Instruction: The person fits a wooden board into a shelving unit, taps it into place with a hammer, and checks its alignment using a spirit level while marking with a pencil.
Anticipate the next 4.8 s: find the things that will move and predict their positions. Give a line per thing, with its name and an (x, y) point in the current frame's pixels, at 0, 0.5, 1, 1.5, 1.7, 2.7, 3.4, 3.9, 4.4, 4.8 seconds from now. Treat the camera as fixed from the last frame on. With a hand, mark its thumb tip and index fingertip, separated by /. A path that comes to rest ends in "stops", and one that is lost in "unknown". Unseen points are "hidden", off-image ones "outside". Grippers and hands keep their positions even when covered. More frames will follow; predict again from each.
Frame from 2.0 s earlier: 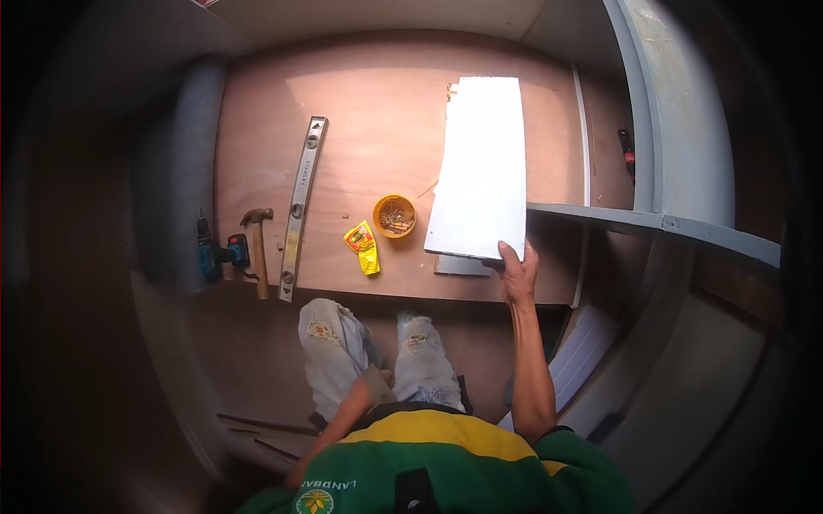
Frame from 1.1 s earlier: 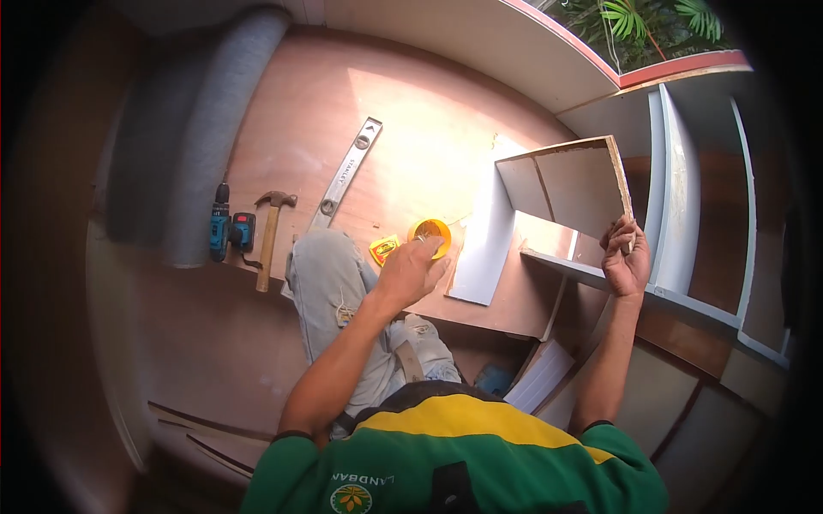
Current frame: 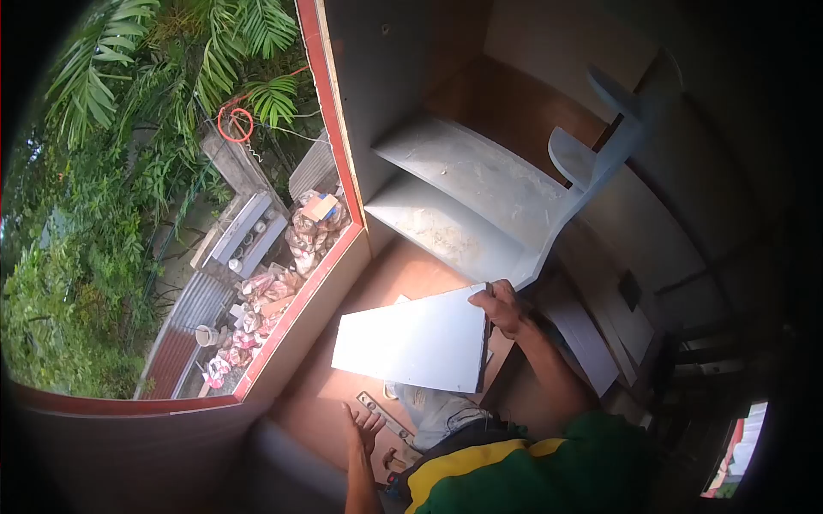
white plywood shelf board: (414, 343) (482, 249) (504, 148) (497, 141) (497, 139) (496, 124) (505, 124) (508, 129) stops
left hand: (343, 403)/(358, 409) (392, 201)/(407, 200) (423, 125)/(434, 127) (432, 114)/(440, 114) (433, 111)/(441, 111) (438, 106)/(445, 105) (443, 100)/(447, 98) (446, 103)/(453, 101) stops
right hand: (472, 296)/(486, 309) (618, 300)/(612, 295) (612, 195)/(606, 178) (591, 187)/(591, 190) (592, 181)/(595, 190) (599, 170)/(591, 185) (601, 167)/(591, 173) (596, 169)/(581, 178) (596, 170)/(583, 181) (599, 178)/(600, 178)

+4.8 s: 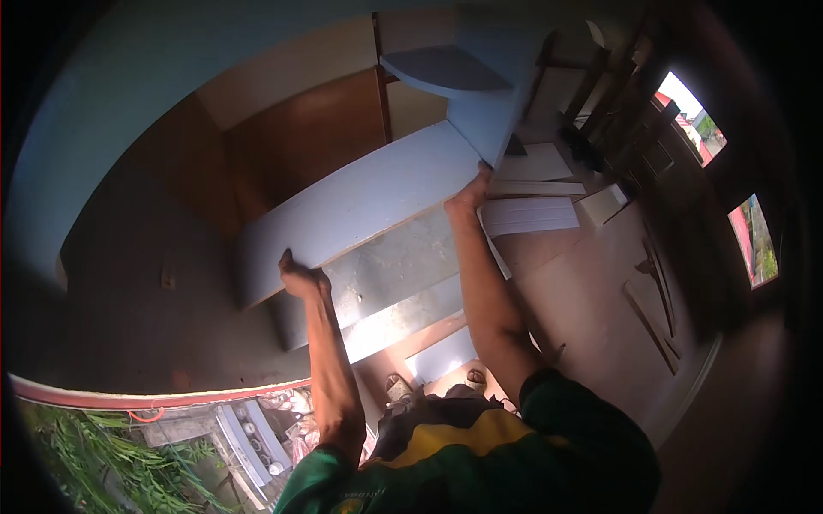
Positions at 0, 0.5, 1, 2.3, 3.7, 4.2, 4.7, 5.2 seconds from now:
white plywood shelf board: (360, 206) (363, 203) (346, 212) (361, 262) stops
wooden-handled claw hammer: hidden hidden hidden (559, 403) (552, 414) (547, 400) (539, 376) (519, 324)
left hand: (287, 251)/(288, 242) (288, 247)/(294, 233) (286, 252)/(293, 239) (391, 301)/(378, 283) (377, 308)/(361, 313) unknown
right hand: (483, 159)/(473, 150) (480, 160)/(479, 162) (479, 157)/(473, 170) (511, 452)/(508, 459) (528, 423)/(535, 418) unknown

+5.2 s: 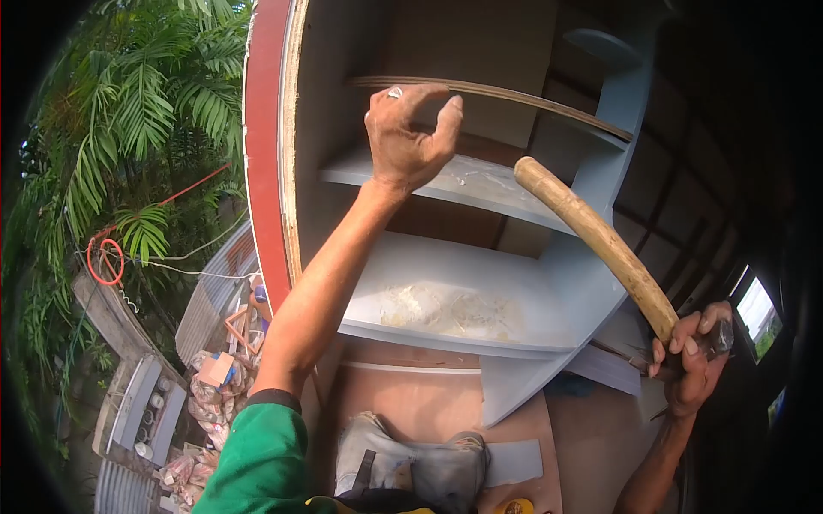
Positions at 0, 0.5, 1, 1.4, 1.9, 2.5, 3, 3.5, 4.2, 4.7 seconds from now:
white plywood shelf board: (499, 94) (507, 93) (475, 84) (469, 84) (470, 82) (466, 79) (464, 78) (473, 78) (477, 82) (480, 80)
wooden-handled claw hammer: (624, 263) (505, 156) (445, 151) (426, 144) (441, 111) (429, 116) (431, 114) (436, 130) (436, 146) (452, 98)
left hand: (458, 104)/(450, 92) (499, 86)/(495, 73) (484, 78)/(484, 78) (478, 83)/(483, 81) (480, 85)/(478, 83) (477, 81)/(477, 80) (478, 80)/(478, 79) (429, 85)/(420, 64) (365, 65)/(371, 59) (332, 57)/(353, 43)
right hand: (691, 336)/(701, 322) (503, 167)/(506, 165) (453, 170)/(446, 155) (462, 162)/(453, 151) (454, 150)/(448, 142) (441, 142)/(434, 134) (451, 149)/(441, 137) (447, 146)/(448, 128) (477, 157)/(463, 142) (472, 124)/(465, 102)

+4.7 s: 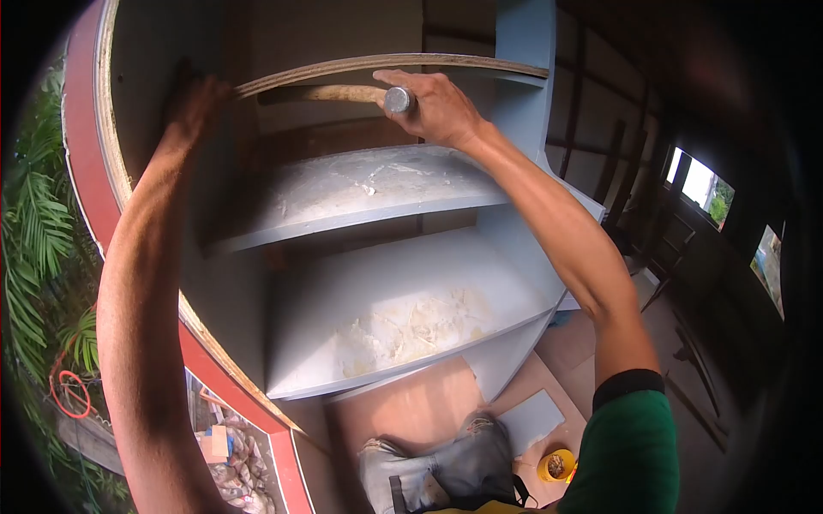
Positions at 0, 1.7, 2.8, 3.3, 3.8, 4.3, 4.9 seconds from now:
wooden-handled claw hammer: (345, 94) (369, 80) (553, 42) (545, 56) (555, 56) (548, 41) (552, 64)
left hand: (188, 96)/(209, 68) (210, 109)/(213, 82) (217, 92)/(228, 82) (219, 87)/(229, 79) (216, 93)/(225, 79) (220, 87)/(236, 73) (214, 92)/(228, 75)
right hand: (386, 124)/(370, 98) (419, 117)/(400, 93) (575, 36)/(583, 35) (565, 40)/(577, 40) (576, 43)/(578, 55) (575, 38)/(583, 45) (578, 54)/(582, 65)

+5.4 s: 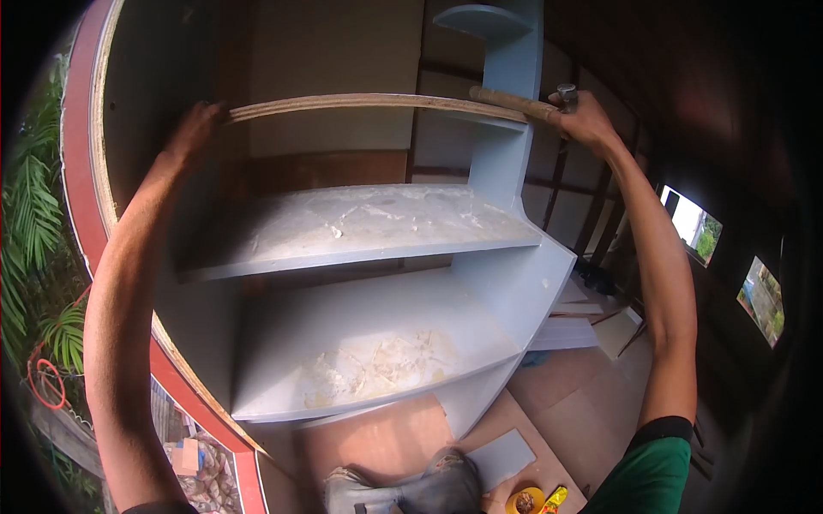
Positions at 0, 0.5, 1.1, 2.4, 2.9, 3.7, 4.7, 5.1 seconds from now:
wooden-handled claw hammer: (530, 108) (591, 141) (314, 183) (283, 155) (293, 188) (292, 182) (284, 170) (280, 172)
left hand: (210, 116)/(219, 105) (202, 123)/(228, 97) (427, 110)/(420, 88) (401, 104)/(413, 94) (408, 116)/(411, 100) (150, 82)/(173, 60) (136, 97)/(142, 91) (142, 88)/(145, 89)
right hand: (551, 107)/(552, 108) (603, 188)/(609, 161) (395, 202)/(386, 184) (323, 179)/(318, 155) (339, 193)/(336, 179) (329, 180)/(335, 166) (317, 168)/(326, 151) (317, 163)/(329, 143)

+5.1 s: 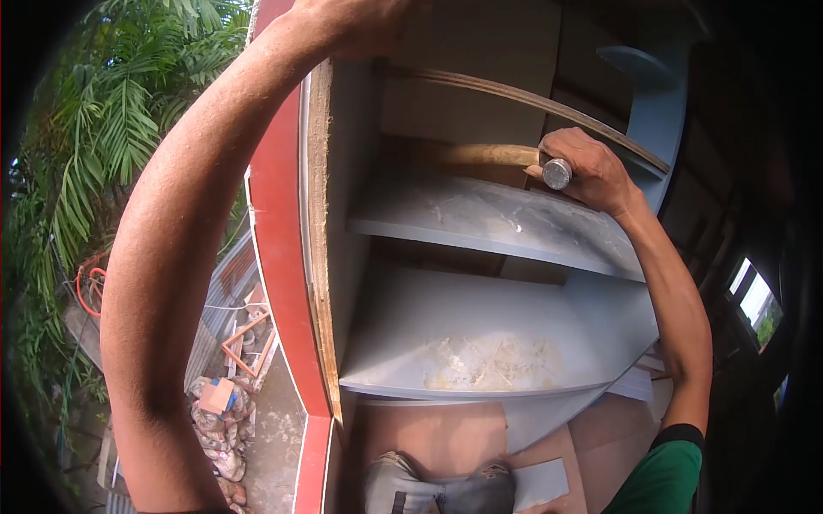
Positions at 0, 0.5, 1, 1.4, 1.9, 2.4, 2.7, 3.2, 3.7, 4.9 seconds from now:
white plywood shelf board: (530, 99) (530, 99) (530, 99) (540, 107) (531, 104) (529, 103) (528, 102) (516, 94) (513, 89) (525, 97)
wooden-handled claw hammer: (498, 155) (514, 112) (603, 250) (705, 162) (677, 163) (710, 178) (703, 190) (679, 214) (678, 201) (709, 204)
left hand: (399, 13)/(395, 16) (387, 14)/(375, 18) (394, 25)/(410, 4) (444, 105)/(463, 58) (438, 60)/(433, 57) (422, 58)/(417, 53) (419, 56)/(411, 55) (400, 59)/(403, 51) (400, 65)/(399, 50) (413, 64)/(410, 51)
right hand: (537, 159)/(552, 147) (549, 146)/(569, 140) (634, 286)/(658, 271) (724, 175)/(729, 184) (694, 161)/(699, 172) (721, 192)/(719, 196) (722, 229)/(712, 225) (688, 254)/(682, 251) (681, 238)/(675, 235) (735, 236)/(726, 241)

